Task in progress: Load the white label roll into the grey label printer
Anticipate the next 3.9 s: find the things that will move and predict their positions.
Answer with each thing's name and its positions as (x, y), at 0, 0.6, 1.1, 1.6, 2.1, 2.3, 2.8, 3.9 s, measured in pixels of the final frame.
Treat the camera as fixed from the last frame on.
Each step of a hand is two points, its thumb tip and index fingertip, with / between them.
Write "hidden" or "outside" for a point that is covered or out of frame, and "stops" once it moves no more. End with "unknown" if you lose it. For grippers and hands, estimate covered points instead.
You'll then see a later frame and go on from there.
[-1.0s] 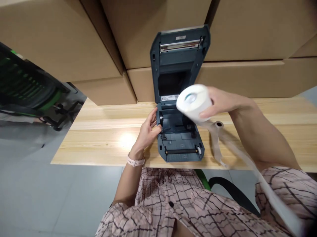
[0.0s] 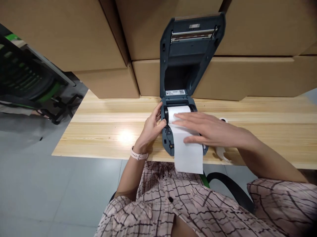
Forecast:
grey label printer's hinged lid: (189, 55) (189, 55) (189, 55) (189, 55) (195, 63) (198, 66) (182, 120) (184, 120)
left hand: (167, 120)/(165, 101) (167, 119)/(165, 101) (167, 119)/(165, 102) (170, 127)/(170, 113) (183, 167)/(195, 155) (179, 172)/(189, 165) (170, 133)/(158, 115) (188, 166)/(184, 174)
right hand: (182, 141)/(171, 125) (178, 167)/(170, 140) (173, 166)/(169, 141) (181, 173)/(174, 147) unknown

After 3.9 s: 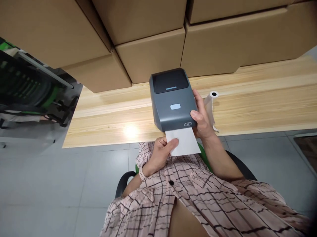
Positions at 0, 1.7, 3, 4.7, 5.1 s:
large white label roll: (169, 94) (169, 94) (205, 62) (193, 78) (193, 78)
small white paper roll with black core: (213, 96) (213, 96) hidden (174, 104) (169, 102)
grey label printer's hinged lid: (173, 99) hidden (163, 25) stops
left hand: (178, 138)/(177, 148) (146, 84)/(143, 76) (156, 105)/(153, 87) stops

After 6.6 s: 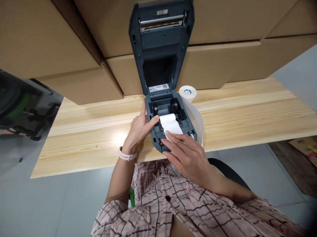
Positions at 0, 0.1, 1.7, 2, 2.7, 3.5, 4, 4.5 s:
grey label printer's hinged lid: (161, 46) (161, 46) (167, 54) (172, 118) (172, 118) (170, 118) (180, 89) (161, 49)
left hand: (160, 115)/(151, 101) (160, 115)/(150, 101) (187, 175)/(192, 151) (159, 146)/(143, 126) (183, 165)/(181, 165) (153, 149)/(147, 135) (138, 101)/(140, 95) (161, 115)/(145, 95)
right hand: (165, 150)/(163, 141) (164, 150)/(162, 141) outside/(177, 14) (184, 135)/(176, 117) (183, 135)/(182, 108) (177, 152)/(170, 131) (224, 128)/(217, 63) (175, 21)/outside

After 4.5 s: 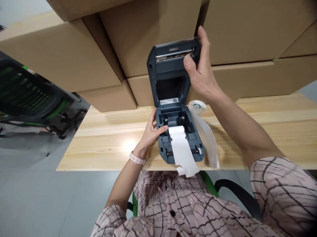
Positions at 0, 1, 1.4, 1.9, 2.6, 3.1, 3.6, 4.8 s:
large white label roll: (197, 108) (197, 108) (197, 108) (197, 109) (174, 125) (172, 124) (174, 122) (174, 122)
small white paper roll with black core: (176, 130) (242, 123) (213, 120) stops
left hand: (169, 125)/(157, 107) (163, 127)/(154, 106) (163, 127)/(155, 106) (163, 128)/(156, 106) (162, 130)/(157, 107) (162, 129)/(158, 107) (163, 128)/(159, 106) (179, 162)/(185, 145)
right hand: (184, 53)/(198, 26) (239, 124)/(236, 112) (213, 125)/(206, 116) (198, 118)/(191, 103) (175, 135)/(167, 122) (169, 134)/(164, 121) (182, 171)/(169, 145) (192, 177)/(180, 164)

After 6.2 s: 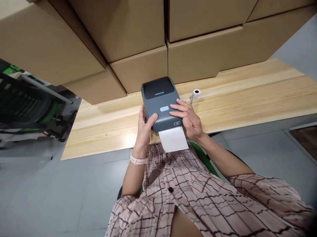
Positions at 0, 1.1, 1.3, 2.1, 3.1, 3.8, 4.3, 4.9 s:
large white label roll: (160, 100) (160, 100) (160, 100) (160, 100) (160, 100) (160, 102) (175, 76) (176, 82)
grey label printer's hinged lid: (162, 103) (162, 106) (162, 106) (162, 103) (146, 50) (144, 47) stops
left hand: (156, 113)/(145, 100) (179, 144)/(172, 144) unknown
right hand: (183, 119)/(167, 115) (182, 118)/(165, 109) (173, 117)/(162, 110) (185, 118)/(182, 103) (149, 30)/(150, 4) (157, 109)/(150, 97) (179, 90)/(160, 66) (175, 90)/(170, 72)

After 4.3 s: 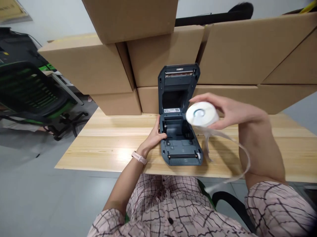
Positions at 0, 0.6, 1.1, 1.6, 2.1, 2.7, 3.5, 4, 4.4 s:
large white label roll: (202, 117) (194, 116) stops
small white paper roll with black core: hidden hidden (211, 133) (180, 136) stops
right hand: (203, 129)/(187, 103) (191, 122)/(188, 104) (214, 140)/(205, 132) (179, 140)/(171, 134) (174, 145)/(168, 127) (176, 150)/(173, 146) (178, 157)/(171, 150) (179, 155)/(175, 151) (178, 155)/(175, 151)

